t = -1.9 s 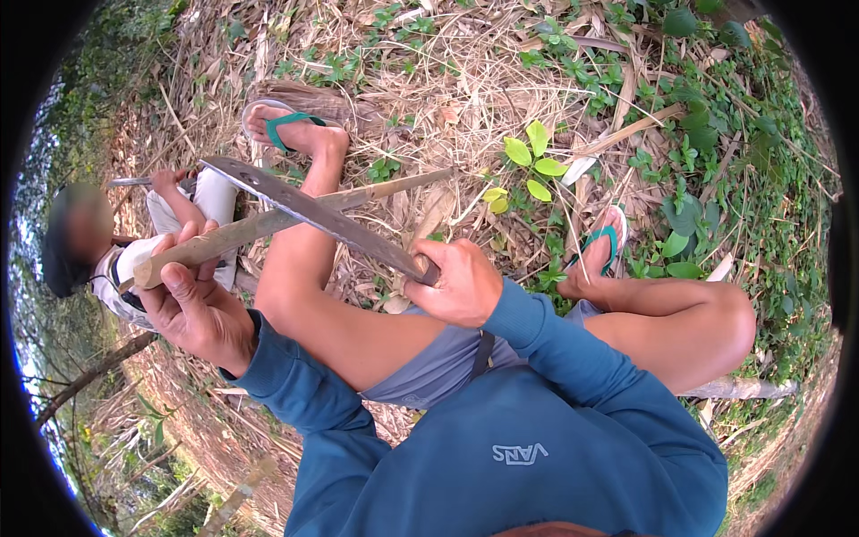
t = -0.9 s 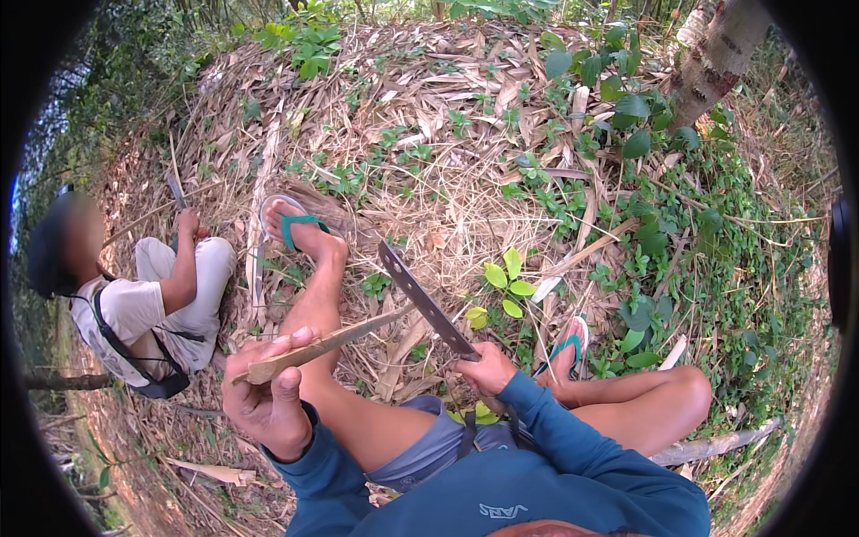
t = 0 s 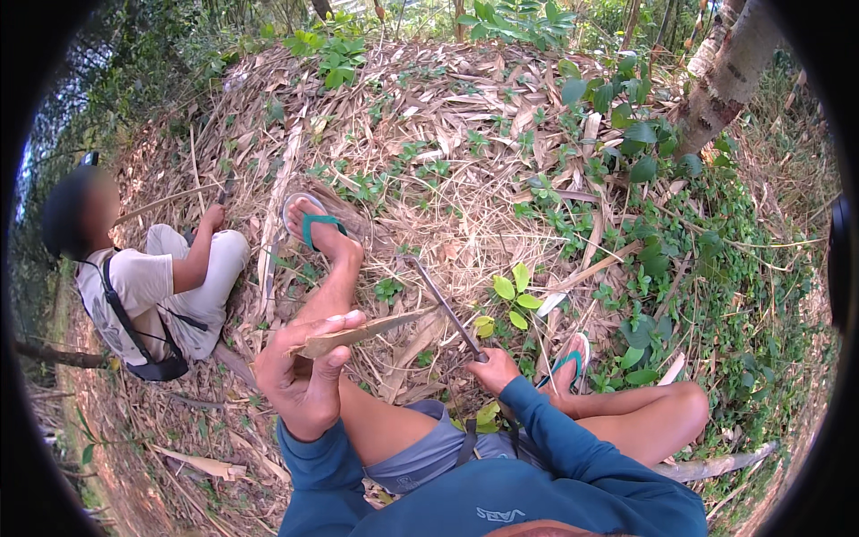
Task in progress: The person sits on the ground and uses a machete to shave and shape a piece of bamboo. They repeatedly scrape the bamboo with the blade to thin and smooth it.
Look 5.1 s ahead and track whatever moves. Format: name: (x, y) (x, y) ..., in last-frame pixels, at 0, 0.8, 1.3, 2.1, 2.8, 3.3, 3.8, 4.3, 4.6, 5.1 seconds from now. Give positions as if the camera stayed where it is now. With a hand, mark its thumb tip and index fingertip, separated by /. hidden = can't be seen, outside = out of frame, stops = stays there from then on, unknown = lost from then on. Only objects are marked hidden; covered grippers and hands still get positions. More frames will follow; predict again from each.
machete with holes in the blade: (450, 314) (472, 323) (400, 335) (406, 335) (439, 323) (439, 320) (452, 327) (421, 332) (433, 324) (457, 328)
split bamboo strip: (369, 329) (368, 309) (368, 328) (380, 329) (399, 330) (396, 328) (390, 331) (375, 333) (378, 336) (366, 344)
left hand: (334, 335)/(323, 313) (304, 315)/(295, 286) (254, 360)/(279, 302) (243, 374)/(276, 337) (246, 399)/(291, 349) (236, 377)/(281, 333) (220, 363)/(265, 357) (222, 329)/(260, 347) (226, 326)/(265, 348) (240, 328)/(273, 346)
right hand: (468, 364)/(478, 369) (479, 360)/(487, 367) (442, 386)/(453, 382) (456, 370)/(462, 371) (451, 373)/(457, 375) (460, 366)/(466, 369) (458, 359)/(467, 365) (448, 376)/(454, 376) (452, 370)/(457, 370) (470, 363)/(479, 366)

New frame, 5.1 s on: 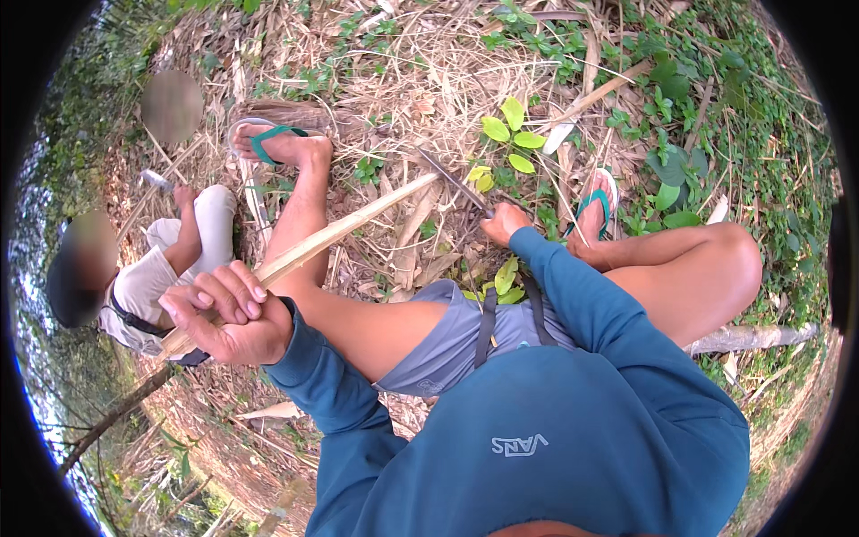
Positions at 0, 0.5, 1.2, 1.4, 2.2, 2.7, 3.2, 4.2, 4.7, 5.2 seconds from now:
machete with holes in the blade: (459, 185) (467, 183) (465, 166) (410, 167) (426, 192) (436, 193) (386, 214) (370, 234) (374, 226) (368, 245)
split bamboo strip: (306, 250) (268, 273) (297, 232) (341, 233) (362, 257) (362, 260) (323, 250) (362, 264) (367, 267) (353, 275)
left hand: (166, 299)/(204, 298) (170, 299)/(203, 290) (144, 282)/(175, 259) (167, 306)/(222, 291) (195, 370)/(266, 352) (202, 379)/(265, 355) (179, 397)/(217, 305) (248, 451)/(279, 341) (254, 448)/(285, 345) (249, 441)/(277, 352)
right hand: (483, 221)/(495, 222) (489, 218)/(502, 219) (474, 215)/(491, 224) (455, 234)/(470, 226) (464, 241)/(473, 240) (478, 234)/(487, 235) (449, 260)/(458, 256) (444, 275)/(450, 264) (441, 277)/(445, 265) (443, 270)/(447, 260)

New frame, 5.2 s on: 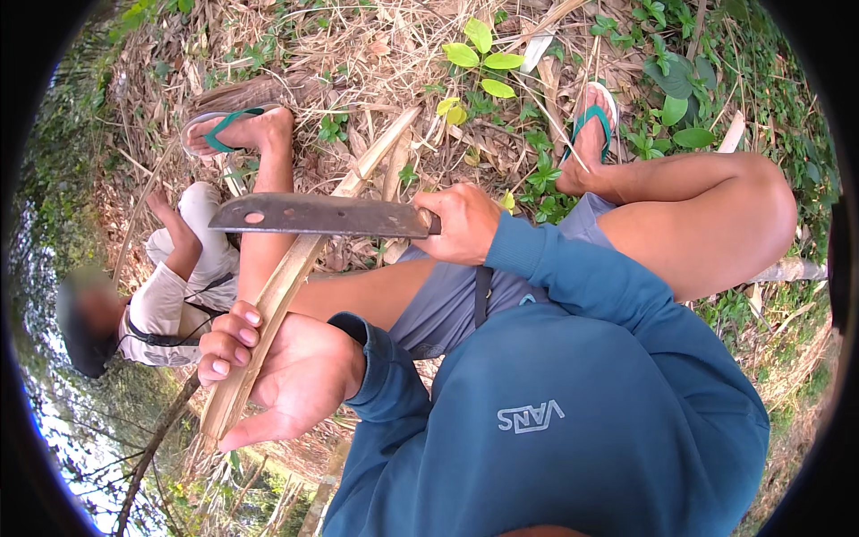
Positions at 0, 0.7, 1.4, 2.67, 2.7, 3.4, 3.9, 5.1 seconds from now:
machete with holes in the blade: (333, 216) (361, 182) (416, 126) (331, 215) (328, 236) (336, 226) (373, 156) (362, 191)
split bamboo strip: (291, 270) (295, 251) (294, 238) (282, 263) (281, 270) (290, 257) (292, 247) (288, 257)
left hand: (227, 457)/(228, 372) (213, 437)/(220, 367) (198, 421)/(208, 357) (207, 439)/(218, 370) (209, 442)/(219, 371) (206, 437)/(209, 369) (206, 434)/(211, 368) (208, 427)/(218, 364)
right hand: (419, 225)/(422, 213) (431, 215)/(439, 208) (460, 167)/(470, 167) (428, 238)/(431, 226) (428, 239)/(431, 227) (431, 234)/(434, 222) (437, 201)/(446, 196) (433, 217)/(436, 209)

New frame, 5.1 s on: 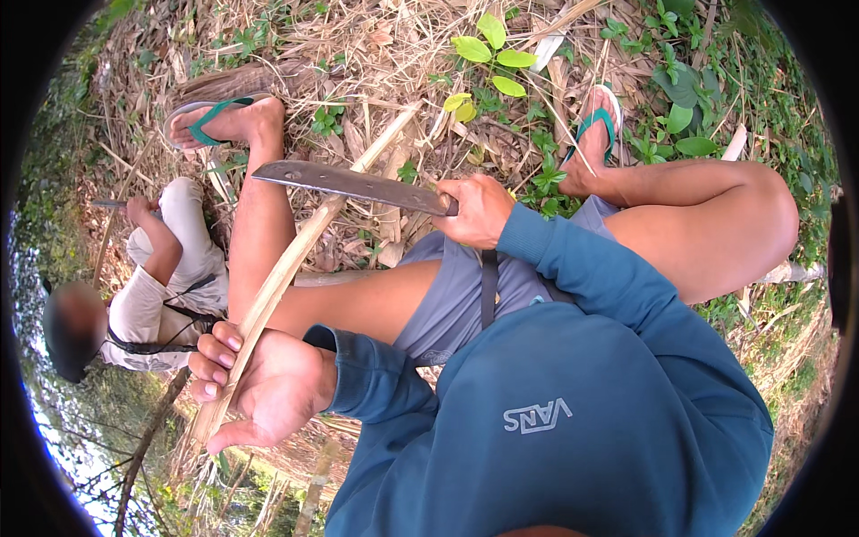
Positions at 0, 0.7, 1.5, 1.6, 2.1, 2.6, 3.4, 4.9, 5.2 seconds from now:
machete with holes in the blade: (362, 187) (369, 164) (364, 180) (379, 159) (396, 112) (371, 176) (407, 148) (396, 133) (352, 167)
split bamboo strip: (289, 263) (290, 265) (281, 271) (278, 265) (282, 269) (317, 282) (322, 274) (280, 342) (270, 349)
left hand: (213, 461)/(216, 389) (217, 464)/(217, 391) (201, 464)/(207, 401) (188, 456)/(195, 397) (189, 481)/(186, 393) (216, 505)/(242, 430) (214, 504)/(238, 427) (234, 528)/(222, 493) (234, 487)/(221, 432)
right hand: (439, 216)/(442, 207) (444, 194)/(452, 189) (443, 202)/(452, 197) (451, 186)/(461, 183) (444, 176)/(458, 169) (445, 234)/(454, 222) (470, 191)/(480, 191) (443, 219)/(462, 205) (431, 239)/(452, 220)

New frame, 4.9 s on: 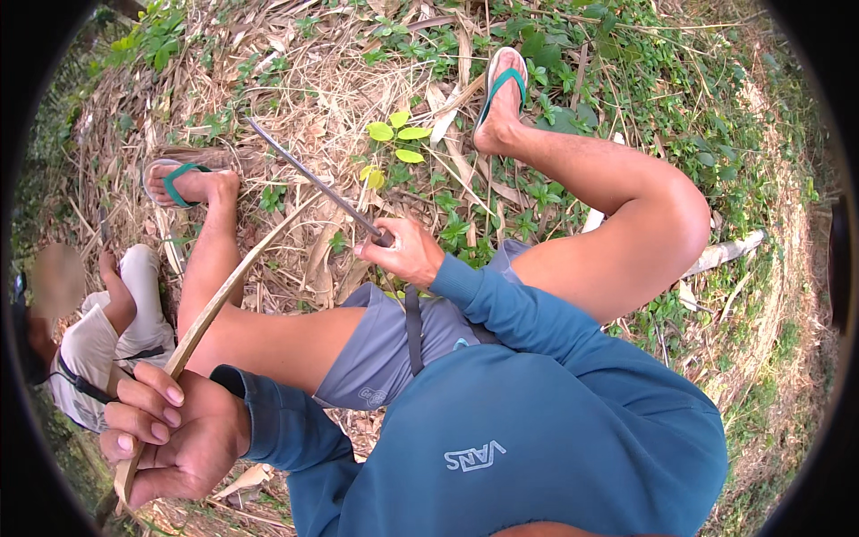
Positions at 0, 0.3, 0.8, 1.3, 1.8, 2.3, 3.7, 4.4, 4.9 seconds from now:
machete with holes in the blade: (322, 187) (289, 206) (267, 274) (268, 308) (291, 246) (297, 238) (266, 287) (294, 243) (318, 215)
split bamboo strip: (221, 297) (214, 281) (245, 286) (265, 253) (254, 272) (254, 269) (246, 274) (255, 257) (259, 255)
left hand: (141, 508)/(133, 440) (149, 444)/(152, 351) (179, 450)/(186, 382) (189, 455)/(189, 380) (171, 436)/(174, 368) (168, 436)/(171, 368) (163, 381)/(167, 353) (161, 370)/(162, 349) (152, 363)/(154, 343)
right hand: (359, 251)/(377, 247) (349, 262)/(367, 251) (351, 287)/(355, 276) (360, 288)/(362, 277) (367, 264)/(373, 258) (368, 256)/(376, 254) (363, 273)/(366, 265) (370, 250)/(381, 248) (374, 239)/(382, 238)

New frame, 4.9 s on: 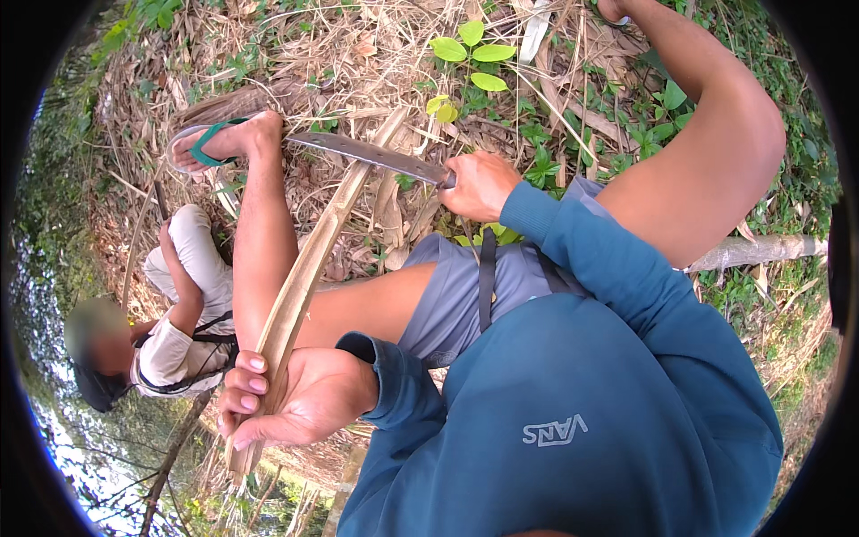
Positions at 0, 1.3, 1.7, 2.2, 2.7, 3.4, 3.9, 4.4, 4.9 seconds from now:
machete with holes in the blade: (378, 157) (324, 254) (327, 218) (329, 249) (353, 184) (375, 166) (389, 137) (394, 128) (427, 106)
split bamboo strip: (306, 271) (286, 293) (296, 276) (317, 293) (306, 281) (313, 279) (297, 277) (293, 261) (277, 260)
left hand: (226, 440)/(220, 412) (219, 460)/(226, 414) (225, 459)/(232, 415) (260, 475)/(269, 430) (242, 463)/(257, 422) (248, 467)/(262, 419) (228, 454)/(241, 410) (206, 438)/(223, 399) (198, 466)/(199, 394)
right hand: (449, 184)/(458, 180) (430, 243)/(434, 226) (429, 239)/(432, 225) (439, 243)/(445, 231) (441, 223)/(447, 212) (452, 194)/(459, 189) (453, 177)/(462, 175) (458, 161)/(469, 159) (449, 144)/(475, 152)

